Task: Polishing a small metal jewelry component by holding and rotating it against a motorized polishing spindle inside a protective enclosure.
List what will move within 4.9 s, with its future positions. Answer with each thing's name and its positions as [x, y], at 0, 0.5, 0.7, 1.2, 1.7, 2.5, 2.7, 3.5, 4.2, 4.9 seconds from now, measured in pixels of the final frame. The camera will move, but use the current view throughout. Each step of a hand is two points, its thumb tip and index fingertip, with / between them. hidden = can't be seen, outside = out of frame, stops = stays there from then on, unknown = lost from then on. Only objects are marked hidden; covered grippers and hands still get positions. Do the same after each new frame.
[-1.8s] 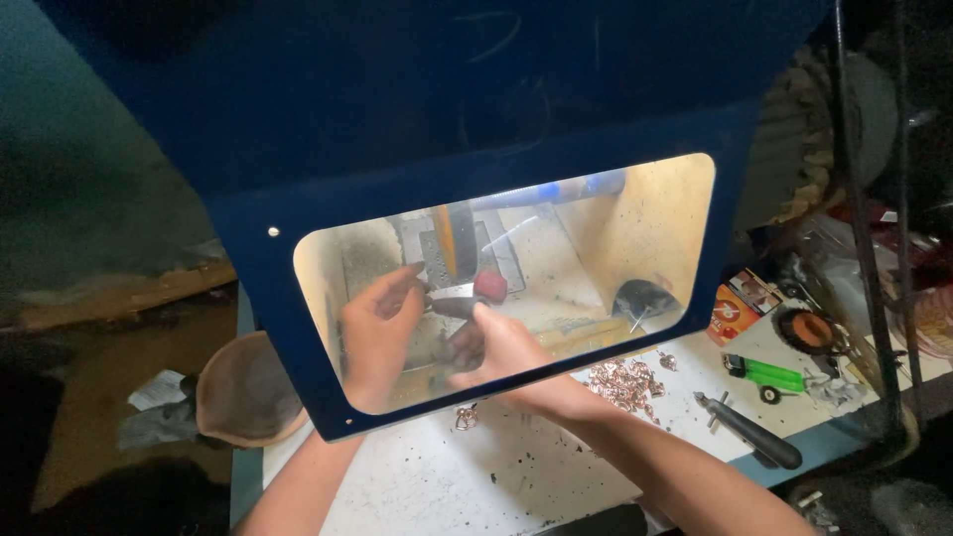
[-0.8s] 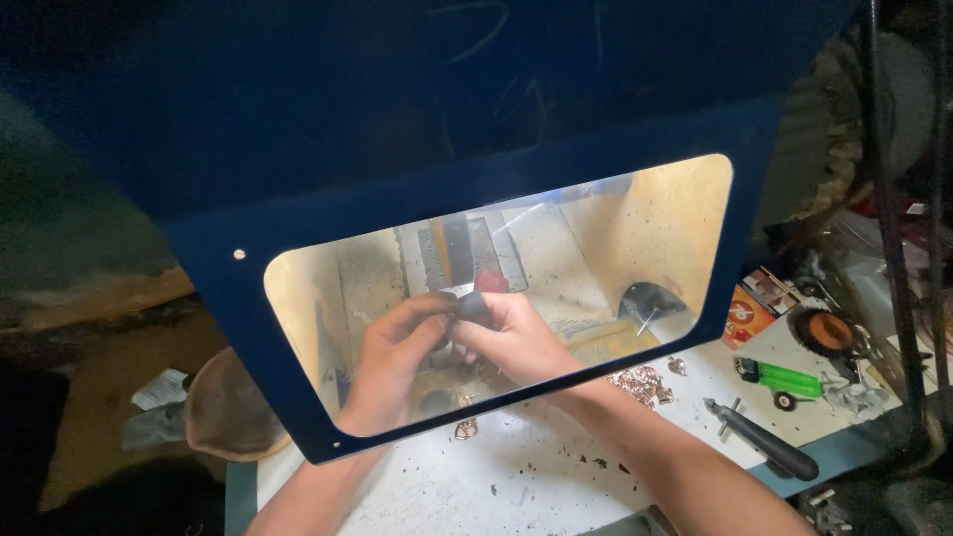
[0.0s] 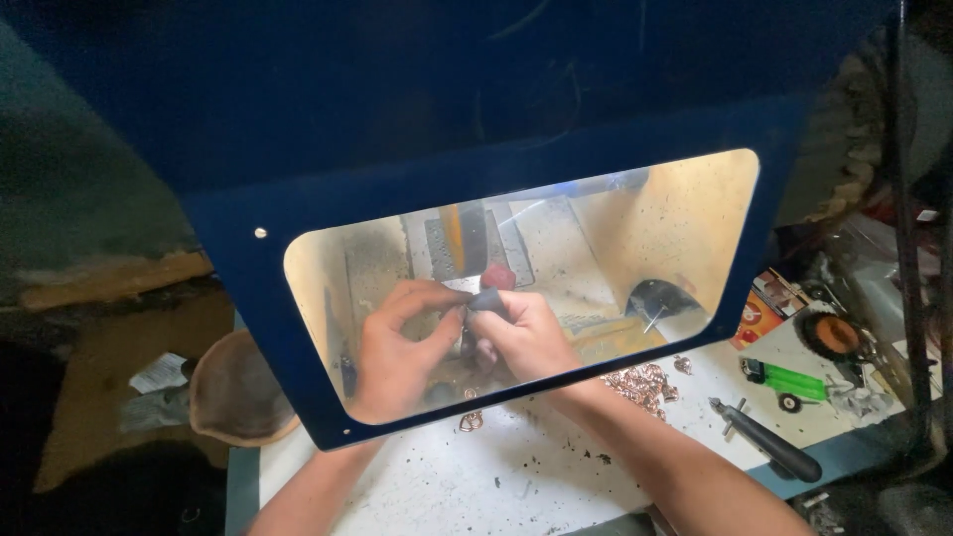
small rose-gold jewelry piece: [465, 308] [457, 290] [451, 289] [454, 288] [447, 288] [459, 311] [459, 313] [461, 320] [457, 312] [457, 286]
left hand: [464, 313]/[466, 293] [455, 286]/[445, 261] [449, 285]/[439, 261] [456, 287]/[442, 263] [444, 281]/[435, 258] [459, 321]/[458, 301] [460, 323]/[458, 305] [456, 325]/[458, 315] [454, 314]/[452, 312] [451, 293]/[447, 267]
right hand: [469, 321]/[469, 345] [450, 277]/[466, 303] [446, 275]/[463, 301] [446, 280]/[459, 307] [445, 274]/[463, 306] [463, 315]/[470, 347] [460, 315]/[460, 347] [461, 328]/[451, 340] [470, 318]/[480, 335] [460, 288]/[466, 307]

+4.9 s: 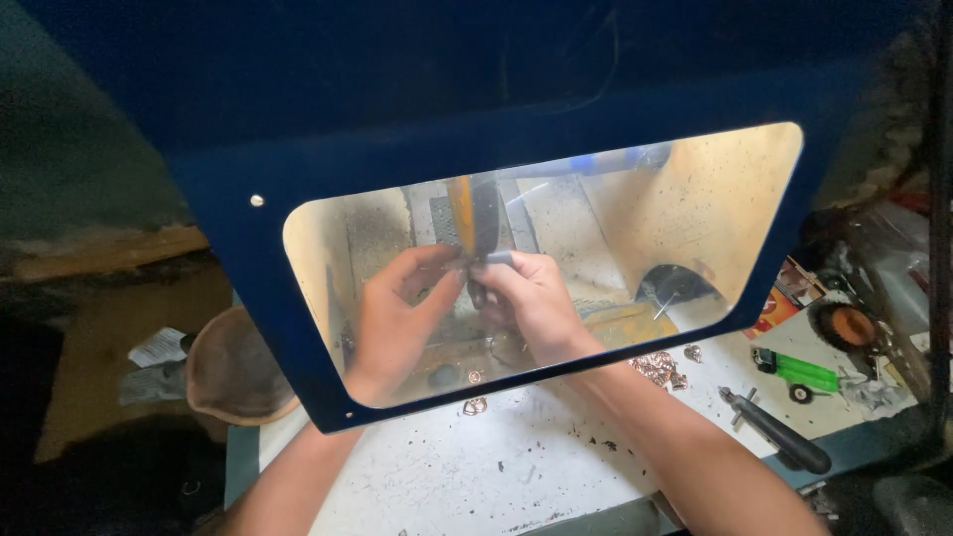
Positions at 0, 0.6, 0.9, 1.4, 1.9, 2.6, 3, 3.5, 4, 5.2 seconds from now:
small rose-gold jewelry piece: [468, 266] [466, 270] [462, 268] [456, 264] [461, 278] [468, 298] [468, 284] [472, 265] [470, 266] [462, 279]
left hand: [460, 274]/[456, 246] [462, 271]/[461, 250] [460, 269]/[459, 246] [457, 265]/[455, 242] [462, 292]/[465, 264] [458, 293]/[463, 293] [452, 285]/[457, 285] [463, 248]/[473, 246] [464, 247]/[469, 246] [457, 288]/[455, 256]
right hand: [470, 269]/[476, 289] [460, 257]/[466, 280] [457, 257]/[465, 279] [452, 251]/[463, 282] [461, 288]/[472, 315] [462, 310]/[451, 317] [476, 296]/[470, 308] [483, 261]/[492, 269] [478, 257]/[496, 269] [463, 286]/[473, 309]

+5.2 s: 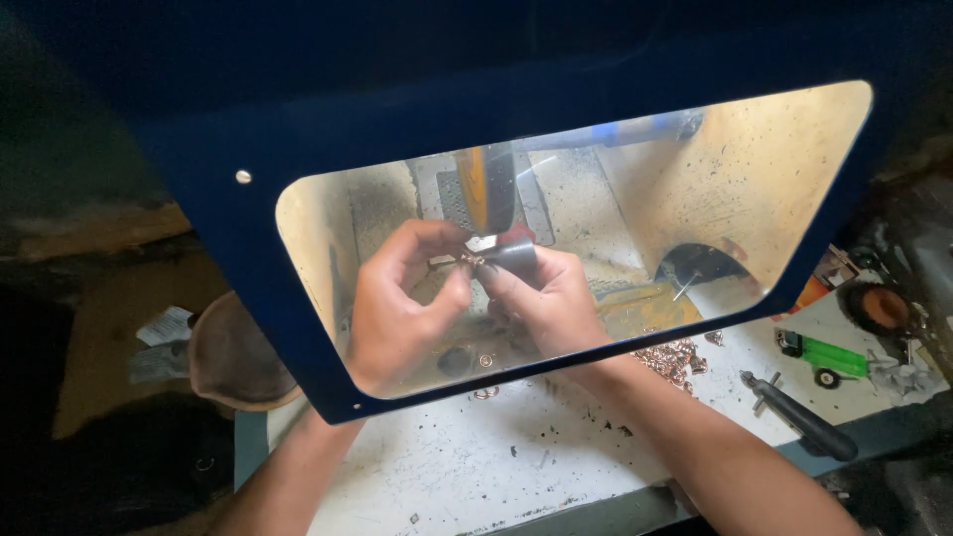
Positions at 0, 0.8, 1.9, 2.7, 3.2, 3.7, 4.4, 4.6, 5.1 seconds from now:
small rose-gold jewelry piece: [472, 261] [486, 246] [472, 249] [478, 246] [473, 243] [488, 257] [473, 240] [475, 241] [486, 259]
left hand: [467, 270]/[464, 236] [474, 254]/[479, 243] [468, 254]/[439, 230] [481, 244]/[445, 209] [470, 254]/[433, 207] [481, 266]/[446, 223] [473, 238]/[433, 217] [472, 247]/[434, 214] [479, 258]/[443, 233]
right hand: [473, 267]/[484, 292] [486, 252]/[520, 197] [472, 253]/[516, 201] [481, 239]/[516, 192] [476, 249]/[511, 198] [494, 262]/[531, 189] [475, 240]/[514, 188] [476, 252]/[519, 188] [495, 275]/[529, 199]

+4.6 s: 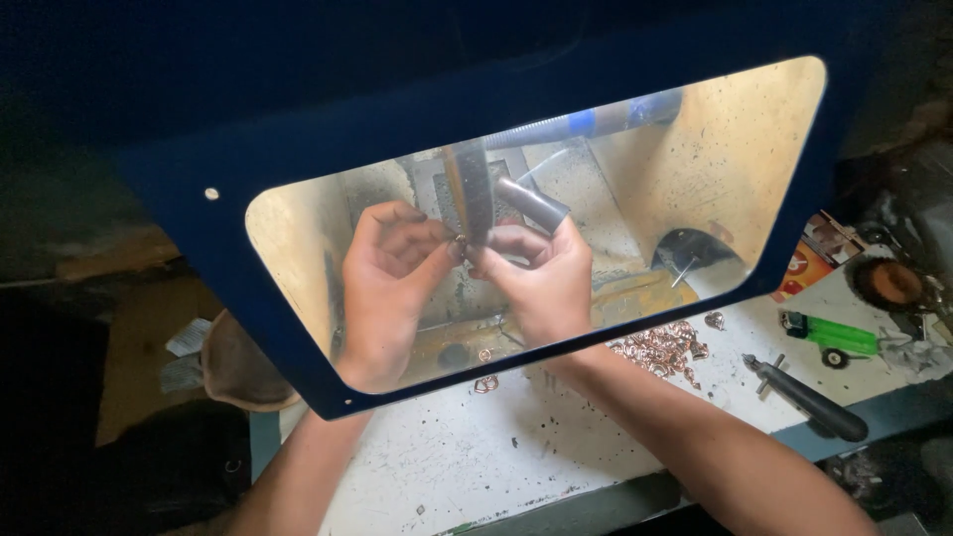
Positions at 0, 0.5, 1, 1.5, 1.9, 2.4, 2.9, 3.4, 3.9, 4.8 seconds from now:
small rose-gold jewelry piece: [462, 240] [472, 257] [477, 240] [469, 254] [468, 256] [466, 243] [466, 241] [458, 232] [456, 231] [473, 244]
left hand: [458, 246]/[420, 216] [465, 255]/[430, 234] [469, 240]/[434, 233] [465, 252]/[428, 238] [465, 257]/[436, 244] [458, 246]/[447, 225] [456, 240]/[443, 222] [445, 244]/[429, 219] [454, 238]/[440, 215] [462, 244]/[451, 224]
right hand: [462, 250]/[503, 186] [482, 272]/[512, 196] [472, 245]/[502, 189] [476, 262]/[490, 214] [471, 267]/[463, 264] [464, 245]/[461, 253] [469, 238]/[473, 251] [450, 243]/[458, 269] [455, 238]/[456, 263] [478, 249]/[478, 269]

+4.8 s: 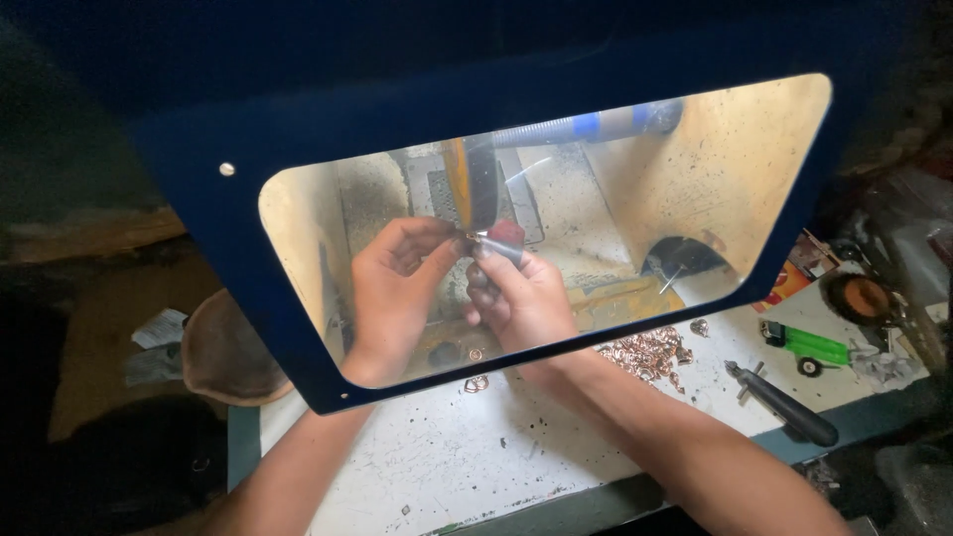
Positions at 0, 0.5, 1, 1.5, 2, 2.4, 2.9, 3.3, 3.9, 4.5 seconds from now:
small rose-gold jewelry piece: [471, 241] [471, 241] [467, 240] [455, 232] [453, 226] [474, 274] [551, 360] [583, 391] [612, 389] [555, 334]
left hand: [460, 240]/[449, 220] [466, 229]/[449, 214] [461, 229]/[444, 216] [449, 246]/[438, 224] [450, 235]/[442, 214] [449, 248]/[441, 228] [418, 234]/[439, 236] [416, 235]/[438, 237] stops
right hand: [476, 247]/[475, 266] [476, 237]/[479, 252] [472, 236]/[476, 259] [450, 242]/[455, 277] [452, 232]/[459, 267] [472, 280]/[467, 274] [568, 364]/[564, 345] [591, 389]/[583, 354] [623, 388]/[613, 353] [549, 380]/[563, 381]

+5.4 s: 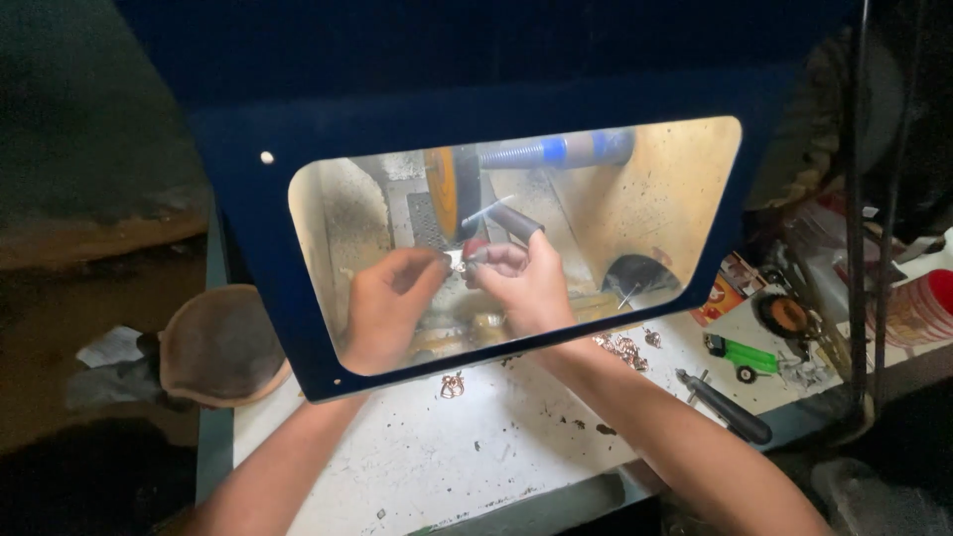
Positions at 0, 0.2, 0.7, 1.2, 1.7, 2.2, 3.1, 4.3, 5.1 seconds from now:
small rose-gold jewelry piece: [457, 266] [451, 255] [452, 252] [444, 252] [441, 251] [455, 252] [443, 241] [446, 261] [452, 254]
left hand: [441, 264]/[444, 255] [447, 265]/[437, 244] [446, 255]/[411, 234] [444, 248]/[409, 228] [441, 260]/[404, 215] [452, 257]/[415, 214] [446, 250]/[414, 220] [450, 276]/[434, 251] [452, 252]/[449, 245]
right hand: [469, 272]/[497, 222] [453, 263]/[485, 211] [450, 251]/[485, 214] [445, 246]/[482, 212] [439, 255]/[481, 210] [458, 256]/[476, 226] [443, 249]/[473, 217] [453, 253]/[477, 217] [448, 249]/[477, 210]

